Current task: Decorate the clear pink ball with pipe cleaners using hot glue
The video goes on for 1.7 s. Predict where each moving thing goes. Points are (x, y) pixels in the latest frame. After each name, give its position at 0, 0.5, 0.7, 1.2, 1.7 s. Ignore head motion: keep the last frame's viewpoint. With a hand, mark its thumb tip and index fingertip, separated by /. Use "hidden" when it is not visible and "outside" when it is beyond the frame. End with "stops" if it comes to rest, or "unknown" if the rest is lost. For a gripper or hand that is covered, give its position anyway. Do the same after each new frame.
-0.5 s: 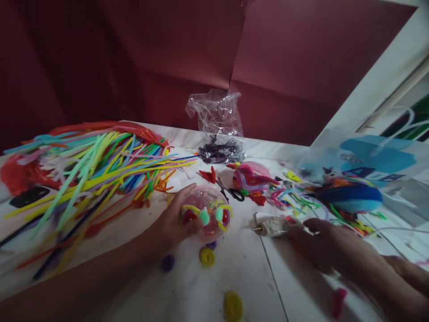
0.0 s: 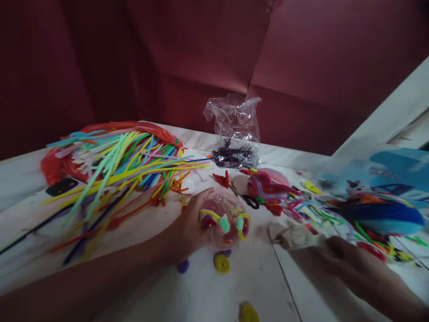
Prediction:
white hot glue gun: (312, 214) (317, 180) (291, 185) (283, 186) (281, 188)
left hand: (225, 228)/(213, 191) (232, 232)/(222, 193) (232, 232)/(228, 196) (232, 232)/(226, 193) (228, 230)/(218, 192)

